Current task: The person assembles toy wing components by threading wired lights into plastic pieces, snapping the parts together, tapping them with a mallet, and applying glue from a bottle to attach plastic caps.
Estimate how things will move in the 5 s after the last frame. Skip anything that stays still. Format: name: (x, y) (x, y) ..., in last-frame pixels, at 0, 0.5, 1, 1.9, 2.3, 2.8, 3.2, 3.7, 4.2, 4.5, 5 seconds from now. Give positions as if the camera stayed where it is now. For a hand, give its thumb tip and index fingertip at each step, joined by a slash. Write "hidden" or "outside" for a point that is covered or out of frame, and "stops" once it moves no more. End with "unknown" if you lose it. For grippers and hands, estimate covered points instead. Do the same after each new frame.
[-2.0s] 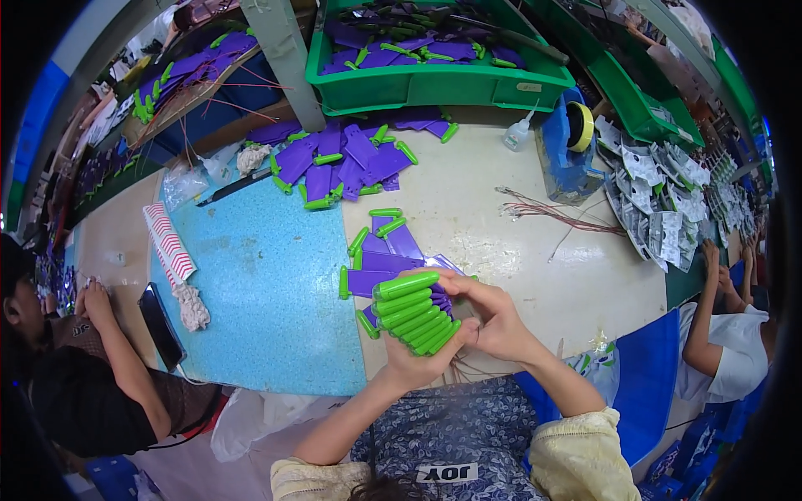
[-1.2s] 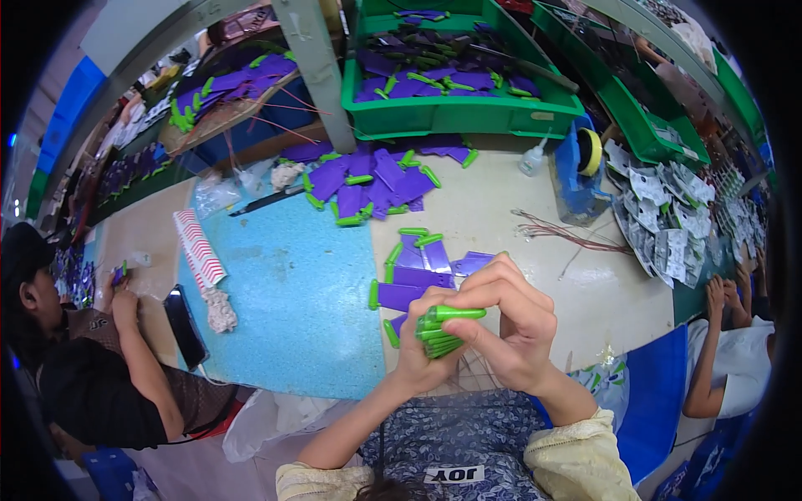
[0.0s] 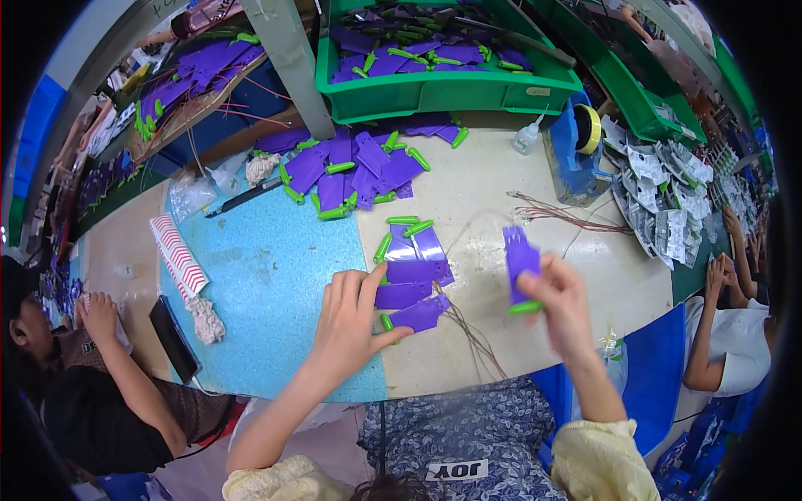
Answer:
stack of wired purple wings: hidden (419, 319) (422, 319) (408, 319) (407, 312) (401, 307) (398, 309) (371, 320) (361, 318) (354, 314) (381, 328)
left hand: (402, 325)/(383, 269) (414, 331)/(417, 309) (411, 334)/(416, 309) (391, 336)/(390, 311) (393, 329)/(386, 296) (392, 323)/(383, 296) (389, 323)/(379, 303) (388, 337)/(367, 310) (352, 337)/(351, 299) (390, 355)/(345, 284) (437, 326)/(413, 311)
right hand: (519, 278)/(519, 273) (430, 318)/(427, 319) (445, 326)/(450, 309) (453, 239)/(460, 223) (418, 262)/(424, 243) (399, 235)/(421, 214) (453, 331)/(439, 310) (407, 306)/(392, 270) (396, 327)/(352, 293) (399, 335)/(371, 281) (400, 342)/(398, 305)

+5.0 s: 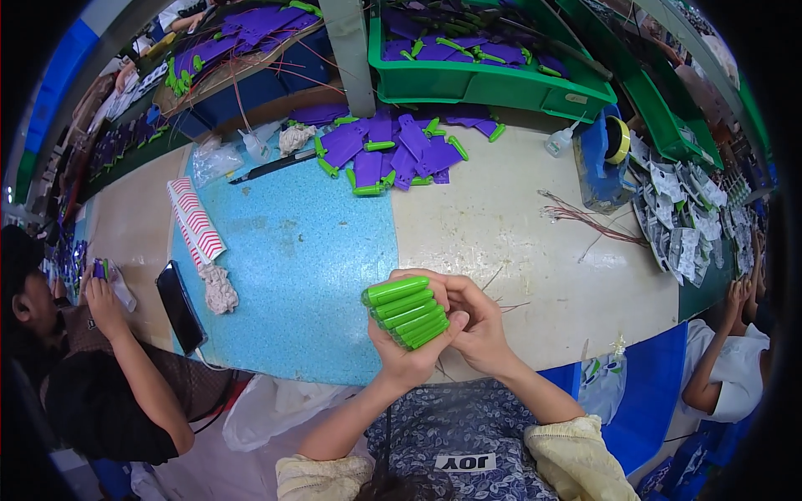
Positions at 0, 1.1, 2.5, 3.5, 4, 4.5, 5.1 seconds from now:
mallet with yellow head: (564, 41) (564, 41) (564, 41) (541, 43) (565, 273) (573, 293) (564, 309)
stack of wired purple wings: (409, 312) (391, 312) (309, 284) (207, 50) stops
purple wing with green cap: hidden hidden (509, 265) (516, 263) (542, 280) (554, 311) (554, 311)
purple wing with green cap: hidden hidden hidden (487, 289) (487, 289) (513, 303) hidden
left hand: (463, 314)/(442, 296) (438, 311)/(403, 287) (330, 260)/(329, 257) (527, 360)/(524, 302) (539, 362)/(532, 306) (531, 381)/(514, 315) (513, 390)/(492, 322)
right hand: (424, 329)/(424, 291) (474, 317)/(478, 302) (424, 279)/(438, 277) (547, 67)/(559, 96) (560, 290)/(576, 297) (562, 309)/(575, 313) (543, 310)/(559, 311)

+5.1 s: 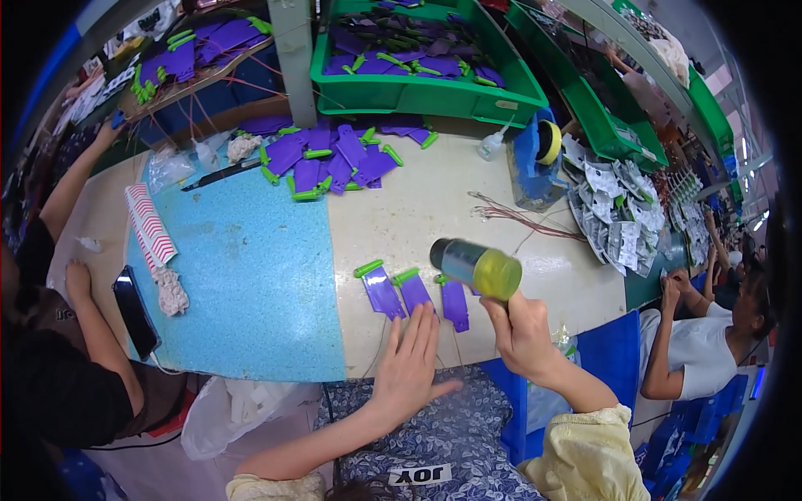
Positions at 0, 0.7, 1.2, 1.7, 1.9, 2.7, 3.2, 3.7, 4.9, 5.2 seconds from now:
mallet with yellow head: (497, 298) (447, 272) (528, 256) (532, 257) (532, 257) (532, 257) (532, 257) (532, 257) (511, 291) (505, 314)
small glue bottle: (491, 145) (491, 145) (491, 145) (491, 145) (491, 145) (523, 313) (515, 315) (539, 306) (485, 150) (485, 150)
purple wing with green cap: (454, 302) (454, 302) (497, 275) (522, 275) (456, 264) (438, 235) (440, 242) (433, 245) (449, 295) (446, 296)
purple wing with green cap: (414, 293) (423, 312) stops
left hand: (459, 383)/(431, 318) (450, 369)/(408, 313) (472, 276)/(488, 264) (465, 288)/(464, 290) (419, 269)/(424, 270) (408, 276)/(407, 266) (411, 288)/(407, 275) (407, 288)/(405, 276) (468, 384)/(458, 334) (465, 382)/(457, 331)
right hand: (477, 300)/(494, 302) (437, 286)/(456, 287) (519, 256)/(526, 253) (485, 307)/(489, 305) (476, 219)/(484, 203) (496, 329)/(509, 303) (486, 330)/(506, 302) (518, 321)/(525, 298) (503, 297)/(506, 295) (481, 310)/(497, 307)

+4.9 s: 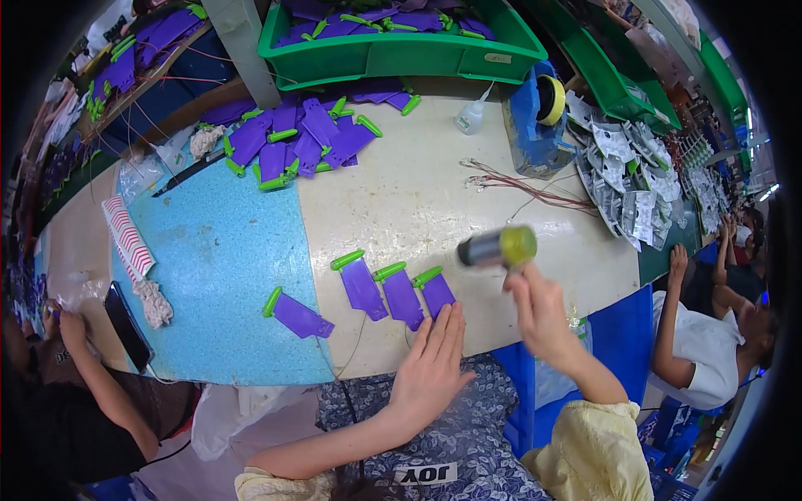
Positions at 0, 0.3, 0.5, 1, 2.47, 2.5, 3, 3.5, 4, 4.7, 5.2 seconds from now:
mallet with yellow head: (514, 273) (507, 302) (500, 245) (513, 266) (519, 252) (527, 247) (449, 33) (432, 5) stops
small stack of wired purple wings: hidden hidden hidden (364, 257) (115, 216) (96, 168) (118, 72) (118, 64) stops
stack of purple and green wings: hidden hidden hidden hidden hidden hidden hidden hidden (304, 234) (342, 289) (254, 292)
left hand: (470, 373)/(458, 320) (467, 372)/(455, 317) (471, 352)/(463, 308) (385, 276)/(367, 242) (119, 214)/(110, 186) (76, 168)/(79, 144) (101, 52)/(82, 51) (341, 143)/(307, 112) (287, 251)/(302, 227) (326, 260)/(335, 248) (239, 262)/(260, 250)
right hand: (505, 281)/(509, 277) (479, 299)/(498, 294) (488, 247)/(504, 251) (429, 299)/(446, 267) (467, 257)/(480, 219) (509, 242)/(527, 207) (459, 44)/(459, 31) (364, 100)/(381, 100) (311, 191)/(317, 154) (372, 314)/(376, 294) (302, 203)/(298, 188)

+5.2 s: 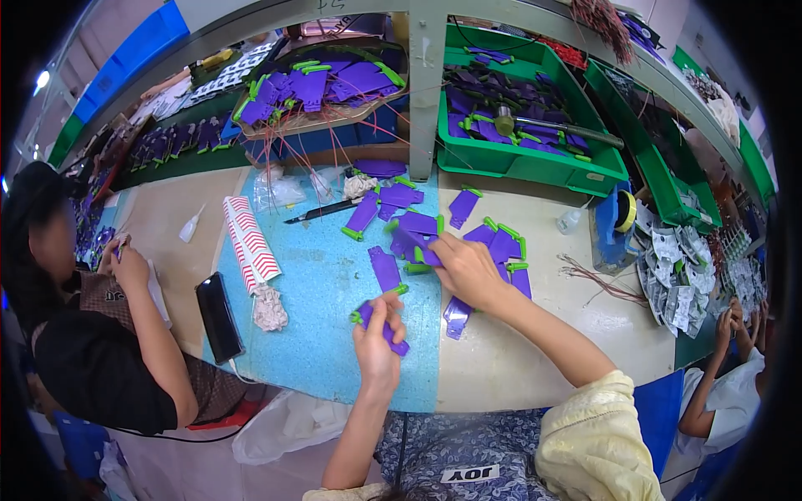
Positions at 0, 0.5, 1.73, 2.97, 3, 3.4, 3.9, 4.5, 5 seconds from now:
stack of purple and green wings: (380, 326) (400, 295) (429, 331) (447, 345) (450, 342) (500, 329) (392, 423) (291, 438) (240, 376)
small bunch of purple and green wings: (420, 244) (436, 318) (498, 318) (539, 350) (537, 361) (558, 371) (575, 332) (478, 449) (410, 473)
white plastic bag: (288, 426) (288, 426) (288, 426) (288, 426) (288, 426) (288, 426) (288, 426) (288, 426) (321, 425)
left hand: (374, 298)/(393, 293) (410, 273)/(422, 282) (429, 306)/(448, 311) (476, 324)/(480, 323) (472, 324)/(476, 322) (525, 321)/(525, 317) (407, 401)/(394, 400) (298, 448)/(283, 432) (241, 376)/(234, 374)
right hand: (434, 264)/(434, 252) (443, 308)/(426, 286) (470, 352)/(474, 323) (501, 356)/(512, 335) (505, 350)/(516, 331) (540, 353)/(538, 326) (549, 340)/(552, 335) (465, 458)/(469, 453) (417, 462)/(413, 459)

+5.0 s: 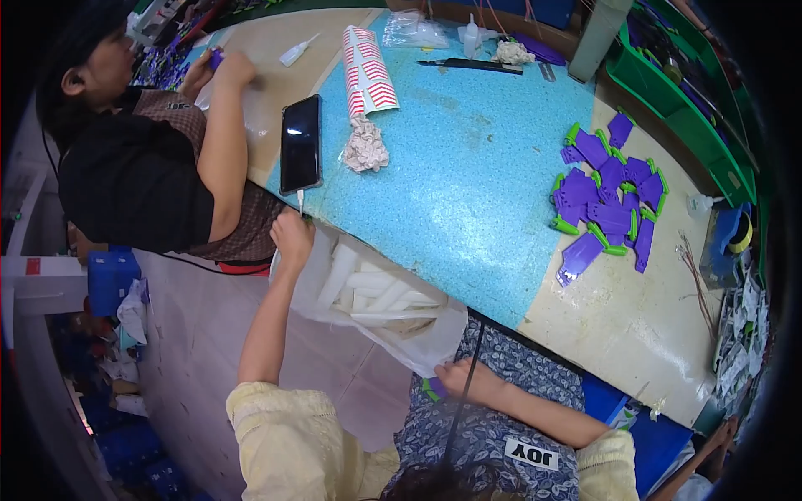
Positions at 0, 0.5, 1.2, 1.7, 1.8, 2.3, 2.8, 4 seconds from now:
stack of purple and green wings: (302, 220) (318, 297) (594, 248) (603, 276) (604, 281) (587, 222) (605, 222) (602, 209)
small bunch of purple and green wings: (436, 388) (503, 409) (626, 311) (629, 339) (649, 328) (680, 305) (642, 283) (647, 271)
white plastic bag: (376, 298) (395, 297) stops
left hand: (303, 221)/(297, 217) (330, 304)/(317, 292) (619, 260)/(612, 239) (628, 277)/(629, 269) (631, 282)/(632, 272) (601, 243)/(591, 218) (642, 240)/(643, 227) (592, 220)/(606, 192)
right hand: (449, 379)/(447, 375) (520, 415)/(511, 395) (603, 301)/(603, 311) (608, 320)/(634, 303) (614, 325)/(638, 304) (665, 299)/(676, 290) (595, 293)/(618, 271) (631, 271)/(645, 246)

